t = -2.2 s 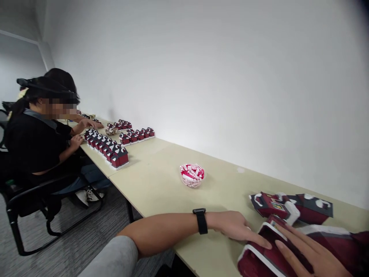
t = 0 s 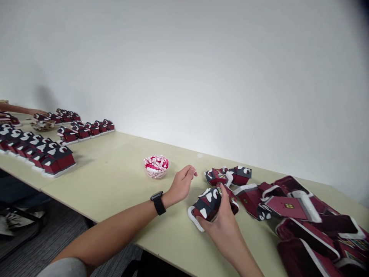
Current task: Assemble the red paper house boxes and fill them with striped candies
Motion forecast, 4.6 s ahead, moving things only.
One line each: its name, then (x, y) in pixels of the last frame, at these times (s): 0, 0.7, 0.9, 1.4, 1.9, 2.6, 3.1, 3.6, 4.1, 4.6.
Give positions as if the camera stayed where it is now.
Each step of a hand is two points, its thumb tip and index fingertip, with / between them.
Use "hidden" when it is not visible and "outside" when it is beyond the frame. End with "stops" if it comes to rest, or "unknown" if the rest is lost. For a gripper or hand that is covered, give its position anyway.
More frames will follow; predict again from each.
red paper house box: (209, 206) (227, 187) (225, 187) (218, 188) (218, 189) (217, 189) (218, 190) (213, 190) (209, 191) (213, 187)
left hand: (194, 167)/(195, 177) (199, 170)/(193, 169) (197, 169)/(193, 169) (194, 169)/(192, 168) (199, 173)/(196, 171) (200, 175)/(197, 173) (200, 175)/(197, 173) (198, 173)/(195, 171) (198, 171)/(194, 170) (204, 175)/(200, 173)
right hand: (199, 209)/(219, 184) (213, 190)/(236, 173) (212, 191)/(234, 173) (206, 195)/(230, 173) (206, 195)/(229, 174) (206, 196)/(230, 173) (207, 195)/(229, 173) (203, 198)/(223, 175) (202, 198)/(216, 177) (209, 197)/(223, 174)

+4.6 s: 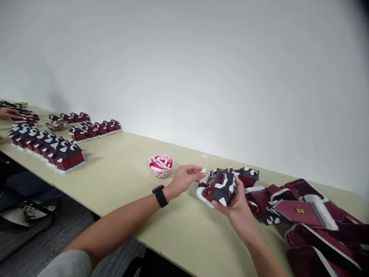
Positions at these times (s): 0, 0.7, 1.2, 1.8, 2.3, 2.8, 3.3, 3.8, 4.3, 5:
red paper house box: (217, 188) (213, 190) (213, 190) (212, 191) (212, 192) (208, 196) (206, 192) (209, 196) stops
red and white striped candy: (202, 171) (208, 176) (207, 177) (206, 183) (205, 185) (205, 187) (207, 187) (205, 195) (206, 196) (207, 198)
left hand: (208, 175)/(204, 172) (212, 180)/(210, 178) (212, 182)/(209, 179) (212, 180)/(208, 180) (211, 181)/(206, 180) (208, 183)/(213, 180) (208, 180)/(208, 182) (211, 201)/(215, 183) (210, 203)/(213, 185) (213, 201)/(211, 187)
right hand: (212, 197)/(228, 174) (209, 201)/(223, 174) (209, 200)/(223, 174) (207, 201)/(222, 175) (207, 203)/(220, 176) (212, 204)/(213, 180) (212, 190)/(217, 180) (208, 198)/(213, 180) (207, 201)/(212, 181) (211, 203)/(210, 184)

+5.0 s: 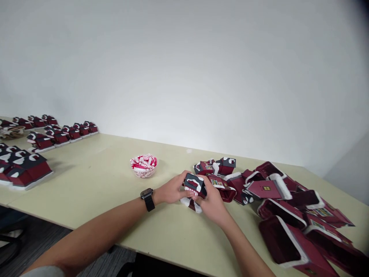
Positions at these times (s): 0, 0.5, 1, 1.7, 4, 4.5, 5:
red paper house box: (193, 191) (192, 191) (192, 192) (142, 196) (9, 169) outside outside
left hand: (196, 194)/(194, 181) (196, 195)/(193, 181) (196, 193)/(193, 182) (147, 194)/(158, 184) (20, 171)/(10, 156) (5, 169)/outside (132, 145)/(130, 151)
right hand: (195, 196)/(193, 178) (193, 196)/(192, 178) (194, 196)/(193, 179) (189, 190)/(192, 176) unknown

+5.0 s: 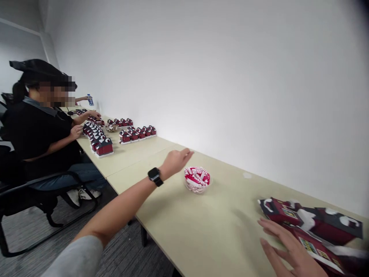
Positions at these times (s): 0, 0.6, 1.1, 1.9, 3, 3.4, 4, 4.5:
red paper house box: (317, 253) (300, 244) (295, 237) (284, 224) (297, 235) (300, 234) (311, 231) (312, 244)
left hand: (192, 153)/(188, 158) (268, 231)/(260, 229) (260, 223)/(257, 225) (260, 218)/(271, 200) (260, 218)/(266, 200) (262, 222)/(267, 203) (260, 220)/(269, 207) (243, 199)/(252, 185)
right hand: (266, 241)/(263, 224) (284, 244)/(285, 228) (288, 258)/(269, 232) (266, 242)/(249, 235) (287, 241)/(275, 221) (248, 239)/(232, 220) (249, 218)/(232, 210) (296, 206)/(283, 200)

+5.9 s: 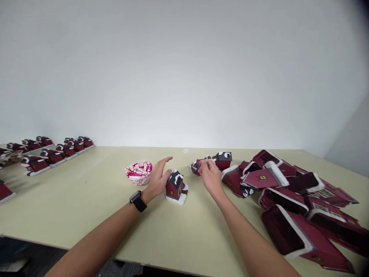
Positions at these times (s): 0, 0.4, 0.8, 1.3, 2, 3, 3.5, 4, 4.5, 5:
red paper house box: (176, 187) (185, 191) (187, 174) (182, 174) (189, 171) (189, 171) (179, 186) (173, 172) (180, 181) (174, 179)
left hand: (169, 169)/(172, 159) (180, 181)/(183, 166) (168, 167)/(169, 155) (181, 175)/(178, 165) (171, 166)/(170, 157) (164, 163)/(170, 161) (182, 178)/(183, 168) (175, 173)/(172, 159) (178, 176)/(180, 165) (174, 170)/(171, 158)
right hand: (203, 161)/(199, 165) (194, 164)/(190, 164) (208, 160)/(204, 165) (198, 161)/(192, 161) (208, 157)/(202, 165) (203, 160)/(199, 166) (195, 163)/(190, 166) (199, 162)/(195, 168) (189, 166)/(186, 165) (195, 166)/(192, 171)

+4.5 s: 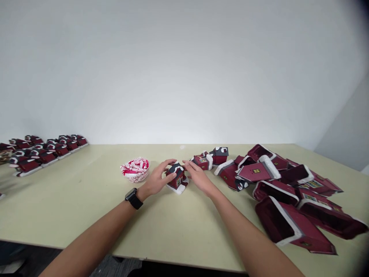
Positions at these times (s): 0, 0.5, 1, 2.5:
left hand: (174, 173)/(177, 161) (170, 167)/(168, 155) (178, 175)/(173, 159) (177, 173)/(172, 162)
right hand: (186, 162)/(182, 162) (191, 162)/(188, 167) (181, 171)/(179, 167) (182, 170)/(178, 169)

